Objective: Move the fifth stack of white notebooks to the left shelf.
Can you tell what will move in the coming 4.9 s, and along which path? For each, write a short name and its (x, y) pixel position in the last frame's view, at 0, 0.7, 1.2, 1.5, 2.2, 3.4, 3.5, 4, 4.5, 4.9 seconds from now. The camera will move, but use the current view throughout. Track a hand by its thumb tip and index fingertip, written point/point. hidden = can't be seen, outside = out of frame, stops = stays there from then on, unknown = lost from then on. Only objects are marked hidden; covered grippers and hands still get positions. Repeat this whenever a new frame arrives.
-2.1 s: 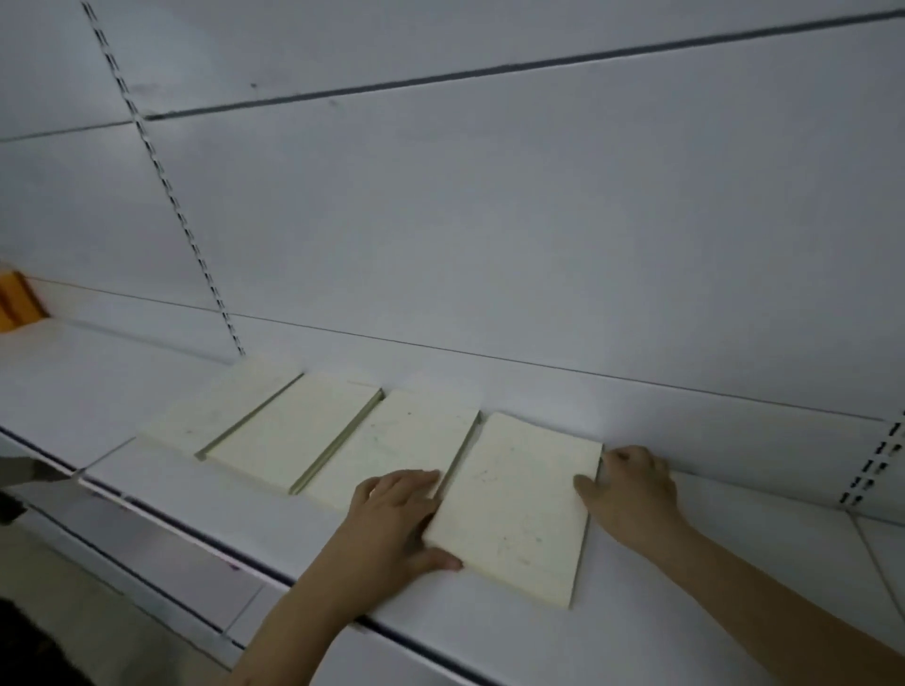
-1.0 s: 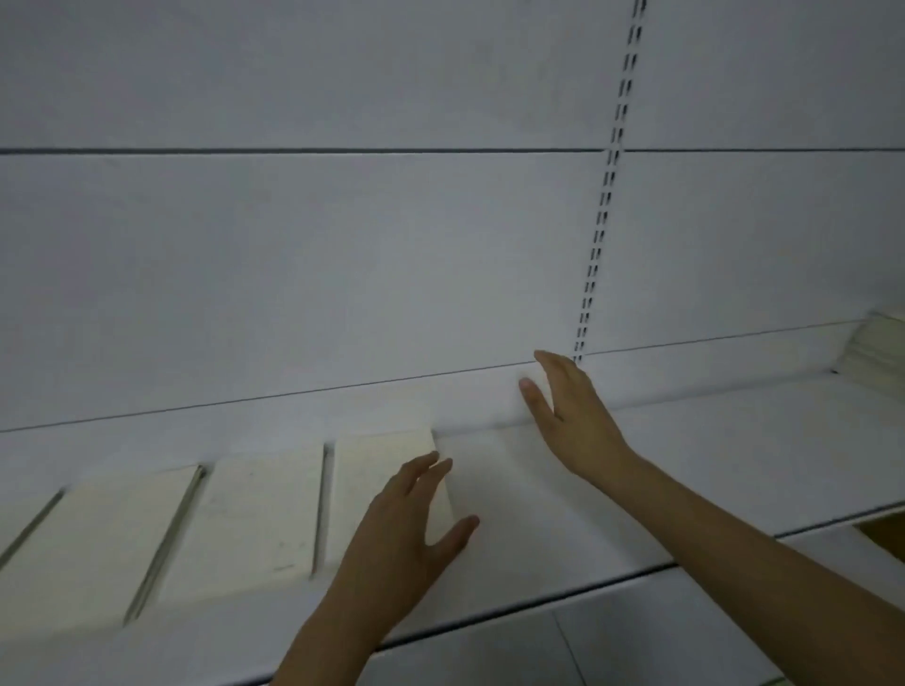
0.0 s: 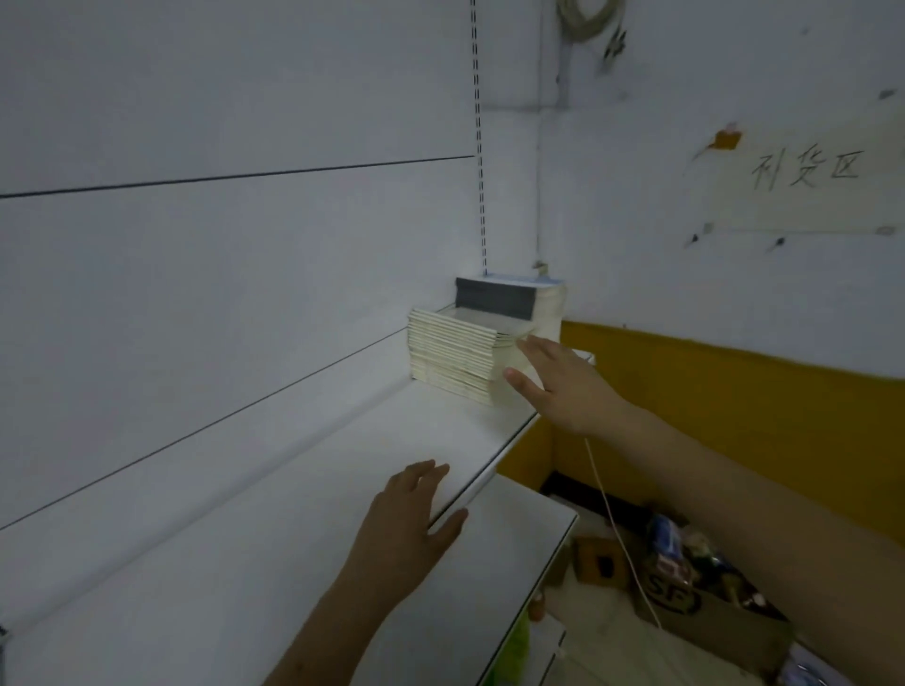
stack of white notebooks: (474, 324) (463, 322) (418, 376) (425, 391) (423, 399) (396, 382) (377, 383) (212, 508) outside hidden
left hand: (464, 506)/(445, 458) (440, 337)/(444, 340) (404, 365)/(407, 356) (389, 369)/(407, 368) (409, 387)/(409, 382) (381, 362)/(374, 380) (382, 401)/(363, 404) (260, 611)/(131, 547) unknown
right hand: (507, 372)/(520, 339) (493, 343)/(483, 328) (486, 341)/(490, 316) (486, 334)/(480, 330) (470, 345)/(479, 329) (398, 340)/(394, 339) (384, 341)/(380, 341) (216, 427)/(213, 421) outside unknown

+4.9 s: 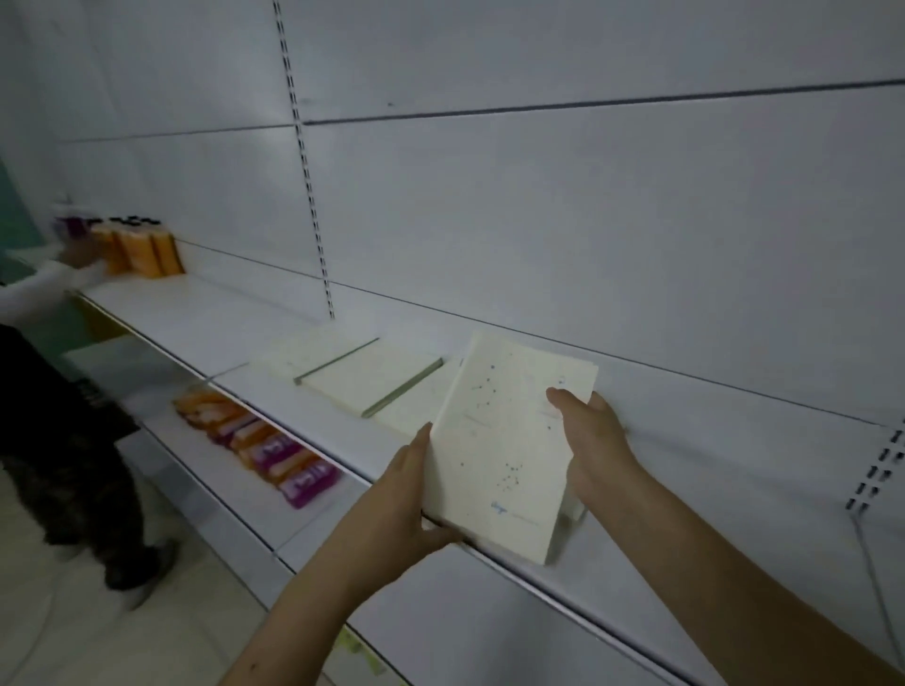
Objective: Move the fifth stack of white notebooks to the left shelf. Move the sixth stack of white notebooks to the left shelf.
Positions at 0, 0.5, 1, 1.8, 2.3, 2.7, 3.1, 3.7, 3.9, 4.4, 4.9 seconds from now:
stack of white notebooks: (506, 444) (363, 370) (306, 353) (320, 353) (327, 358) stops
left hand: (475, 528)/(437, 416) (327, 398)/(312, 337) (255, 356)/(266, 314) (269, 365)/(284, 324) (294, 312)/(310, 298) (500, 436)/(532, 417) outside unknown
right hand: (547, 390)/(545, 385) (394, 334)/(391, 329) (322, 311)/(338, 319) (319, 306)/(345, 317) (346, 260)/(369, 266) (594, 297)/(667, 286) unknown

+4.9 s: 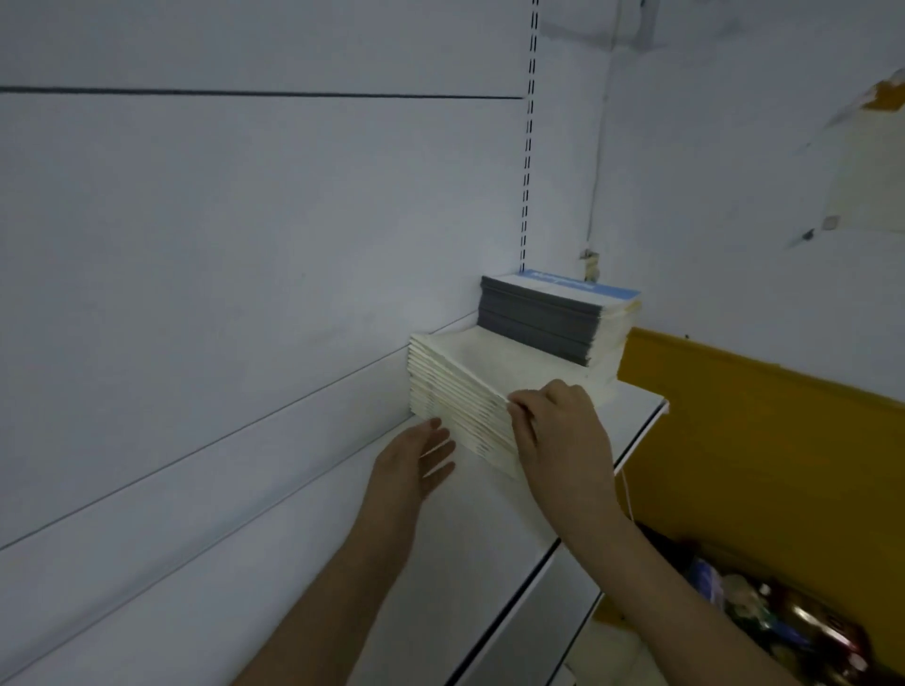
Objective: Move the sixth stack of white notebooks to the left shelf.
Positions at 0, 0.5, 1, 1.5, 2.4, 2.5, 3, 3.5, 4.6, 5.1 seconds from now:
stack of white notebooks: (495, 368) (396, 468) (423, 447) (409, 478) (411, 446) (405, 442) (385, 471) outside hidden hidden
left hand: (427, 425)/(443, 420) (381, 463)/(383, 444) (361, 439)/(407, 442) (386, 465)/(390, 456) (409, 489)/(400, 467) (407, 494)/(396, 470) (412, 532)/(390, 493) unknown
right hand: (517, 404)/(517, 405) (491, 394)/(507, 358) (420, 518)/(421, 484) (490, 403)/(501, 387) (430, 395)/(442, 367) (429, 404)/(434, 386) (404, 435)/(404, 427) outside unknown

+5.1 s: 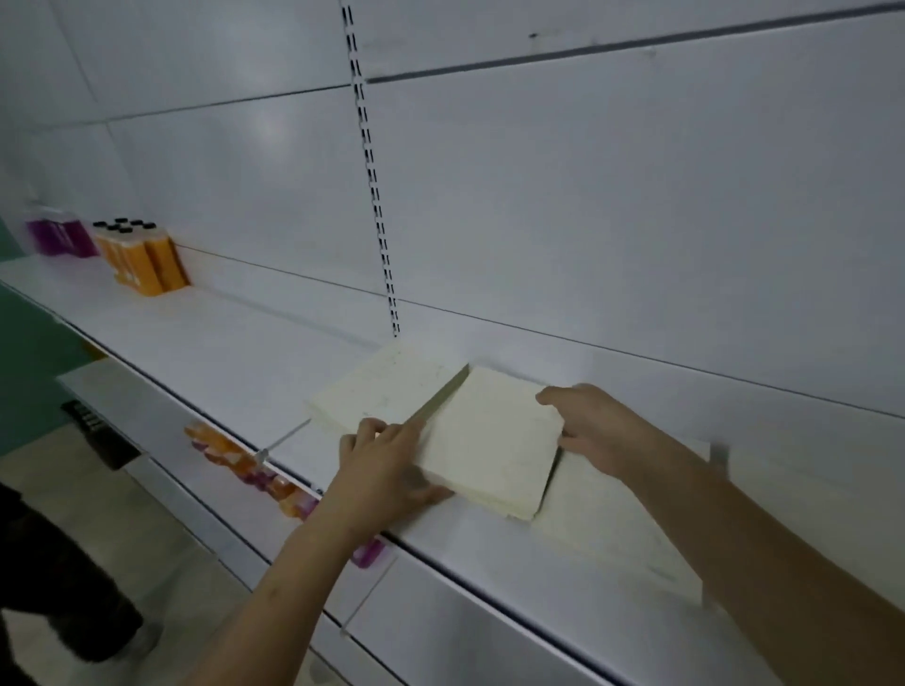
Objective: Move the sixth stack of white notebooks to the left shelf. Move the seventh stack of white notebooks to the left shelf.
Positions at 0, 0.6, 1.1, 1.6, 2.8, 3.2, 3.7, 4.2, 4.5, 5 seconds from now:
left hand: (455, 482)/(429, 412) (434, 476)/(426, 397) (443, 474)/(433, 413) (441, 466)/(442, 372) unknown
right hand: (532, 395)/(540, 402) (509, 388)/(536, 397) (504, 402)/(546, 407) (515, 392)/(563, 398) unknown

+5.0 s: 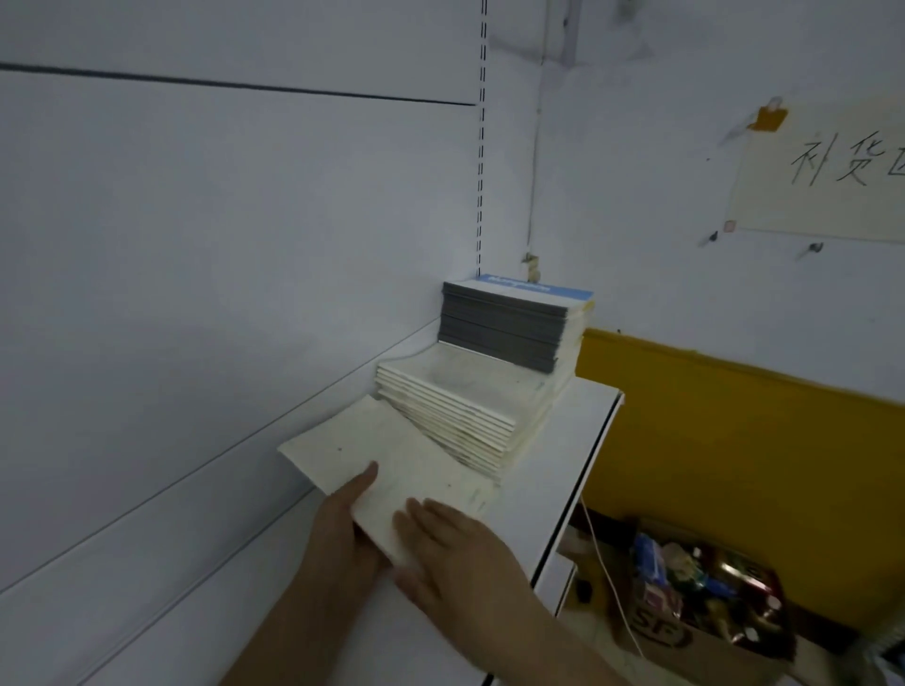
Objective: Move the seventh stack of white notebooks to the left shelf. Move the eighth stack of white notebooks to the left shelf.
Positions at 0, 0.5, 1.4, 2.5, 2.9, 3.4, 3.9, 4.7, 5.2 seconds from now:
stack of white notebooks: (389, 467) (398, 482) (419, 461) hidden hidden hidden hidden hidden hidden
left hand: (376, 460)/(408, 456) (379, 474)/(387, 452) (426, 515)/(412, 482) unknown
right hand: (397, 555)/(398, 526) (480, 416)/(476, 412) (446, 439)/(439, 422) unknown

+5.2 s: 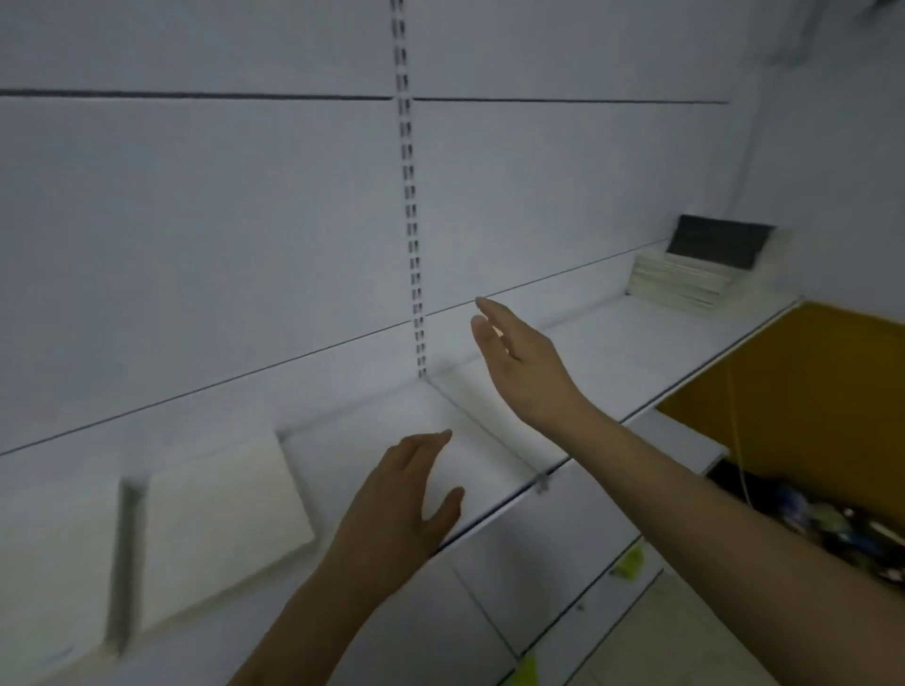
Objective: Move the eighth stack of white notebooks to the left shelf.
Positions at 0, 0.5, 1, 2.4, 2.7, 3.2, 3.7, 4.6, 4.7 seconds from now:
stack of white notebooks: (686, 267) (686, 267) (686, 267) (657, 319) (645, 300) (649, 311) (664, 277) (570, 307) (545, 329)
left hand: (463, 485)/(451, 425) (713, 377)/(691, 349) (693, 318)/(685, 303) (648, 295)/(653, 294) (639, 282)/(652, 287) (640, 280)/(649, 281) (672, 267)/(666, 258) (594, 343)/(558, 293) (576, 368)/(534, 317)
right hand: (477, 315)/(479, 293) (811, 272)/(803, 258) (754, 266)/(765, 250) (716, 272)/(714, 277) (667, 298)/(655, 304) (697, 281)/(694, 281) (701, 238)/(711, 226) (565, 274)/(556, 284) (535, 291)/(520, 297)

